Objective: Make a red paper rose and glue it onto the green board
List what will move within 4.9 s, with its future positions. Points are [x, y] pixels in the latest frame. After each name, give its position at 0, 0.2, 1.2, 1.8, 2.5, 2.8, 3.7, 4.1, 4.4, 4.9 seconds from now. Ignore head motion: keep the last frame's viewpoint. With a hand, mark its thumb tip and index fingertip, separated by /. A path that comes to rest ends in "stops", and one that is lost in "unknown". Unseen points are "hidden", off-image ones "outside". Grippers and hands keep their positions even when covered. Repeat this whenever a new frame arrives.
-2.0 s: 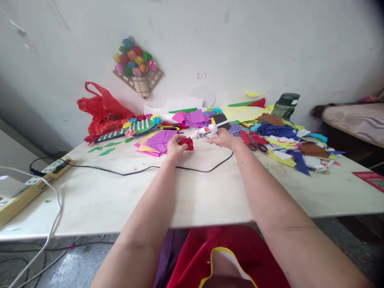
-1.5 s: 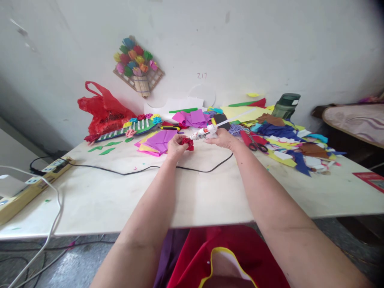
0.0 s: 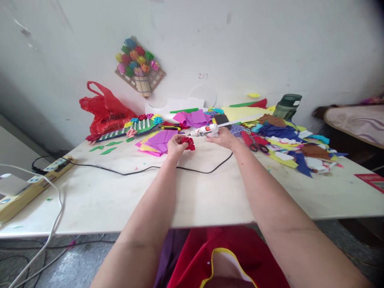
red paper rose: [189, 143] [188, 142] [187, 138] [190, 140] [197, 144] [199, 146] stops
white hot glue gun: [208, 130] [212, 125] [203, 143] stops
left hand: [188, 144]/[185, 137] [187, 141]/[183, 136] [184, 138]/[180, 135] [187, 139]/[181, 134] [197, 144]/[190, 137] [199, 146]/[193, 139] [201, 147]/[195, 139] stops
right hand: [205, 139]/[207, 138] [207, 134]/[212, 136] [208, 148]/[204, 141] [203, 137]/[199, 137] [197, 135]/[196, 139] [197, 137]/[198, 141] [198, 140]/[197, 142] [200, 141]/[197, 143] [201, 141]/[197, 143] [201, 138]/[203, 141]

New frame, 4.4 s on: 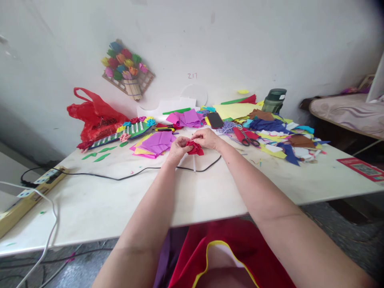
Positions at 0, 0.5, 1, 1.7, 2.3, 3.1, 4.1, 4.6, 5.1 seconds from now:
red paper rose: [196, 149] [195, 147] [193, 146] [194, 146] [194, 147] [194, 147] [194, 147] [194, 146] [188, 140]
left hand: [196, 147]/[189, 141] [194, 146]/[189, 141] [191, 146]/[188, 141] [191, 146]/[189, 141] [192, 146]/[187, 141] [192, 147]/[188, 141] [192, 147]/[188, 141] [192, 146]/[187, 141] [184, 139]/[175, 134]

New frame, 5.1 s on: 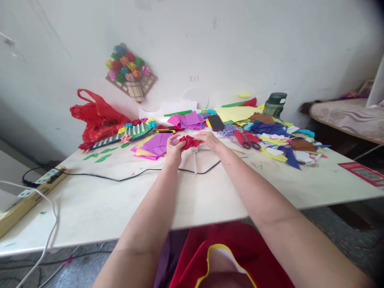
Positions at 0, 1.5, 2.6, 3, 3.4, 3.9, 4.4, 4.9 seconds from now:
red paper rose: [190, 142] [194, 146] [194, 149] [194, 149] [194, 150] [195, 150] stops
left hand: [186, 141]/[176, 136] [193, 149]/[189, 139] [193, 151]/[191, 139] [193, 151]/[191, 139] [193, 151]/[192, 140] [194, 150]/[191, 141] [195, 151]/[192, 143] [195, 149]/[190, 141]
right hand: [193, 137]/[195, 140] [196, 137]/[193, 137] [196, 142]/[191, 143] [196, 145]/[192, 144] [196, 144]/[192, 143] [197, 143]/[192, 144] [199, 142]/[195, 144] [199, 136]/[196, 137]

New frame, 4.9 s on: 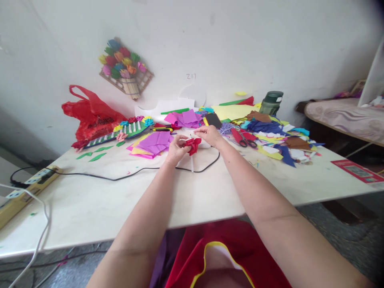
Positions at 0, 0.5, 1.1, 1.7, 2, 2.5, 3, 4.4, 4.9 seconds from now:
red paper rose: [193, 146] [191, 144] [191, 149] [184, 146] [181, 145] [181, 146] [182, 149] stops
left hand: [192, 147]/[187, 139] [191, 145]/[185, 136] [190, 139]/[188, 142] [183, 140]/[182, 141] [180, 139]/[178, 140] [179, 140]/[179, 141] [183, 141]/[182, 143] [183, 143]/[186, 144] [182, 142]/[185, 144]
right hand: [196, 134]/[193, 135] [193, 136]/[195, 139] [190, 140]/[192, 141] [201, 132]/[200, 135] [218, 144]/[218, 141] [218, 141]/[219, 138] [195, 135]/[197, 142] [189, 144]/[182, 141] [190, 145]/[181, 142]

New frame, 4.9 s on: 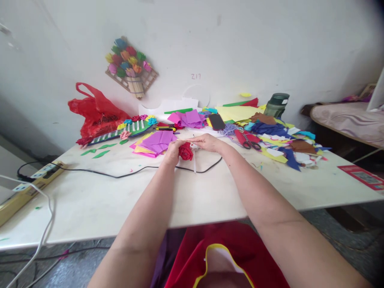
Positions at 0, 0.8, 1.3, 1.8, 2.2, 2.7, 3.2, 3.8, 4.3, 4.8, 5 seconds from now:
red paper rose: [186, 151] [187, 152] [188, 151] [188, 150] [188, 150] [189, 151] [190, 150] [189, 149] [189, 149] [191, 147] [191, 145]
left hand: [186, 142]/[189, 144] [189, 142]/[192, 145] [189, 143]/[189, 146] [187, 142]/[187, 144] [189, 139]/[187, 143] [190, 140]/[190, 144] [190, 142]/[190, 144] [186, 139]/[186, 142] [185, 137]/[184, 142] [187, 141]/[189, 141] [191, 147]/[191, 142]

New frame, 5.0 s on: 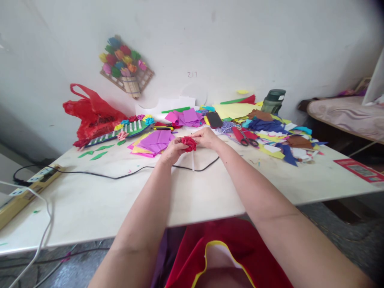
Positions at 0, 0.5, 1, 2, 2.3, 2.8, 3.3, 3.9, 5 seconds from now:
red paper rose: [189, 144] [189, 144] [188, 144] [188, 143] [188, 145] [188, 146] [187, 146] [181, 143] [179, 141]
white hot glue gun: hidden hidden hidden hidden hidden hidden hidden [194, 143] [210, 130]
left hand: [188, 146]/[189, 141] [191, 145]/[189, 141] [191, 146]/[188, 141] [181, 136]/[182, 139] [182, 137]/[183, 140] [184, 137]/[182, 141] [184, 137]/[182, 142] [176, 134]/[175, 139] [174, 133]/[174, 137]
right hand: [190, 139]/[186, 137] [189, 140]/[186, 138] [189, 139]/[186, 139] [195, 138]/[186, 138] [193, 139]/[185, 139] [192, 140]/[187, 139] [190, 140]/[187, 141] [197, 136]/[199, 139] [210, 140]/[210, 138]

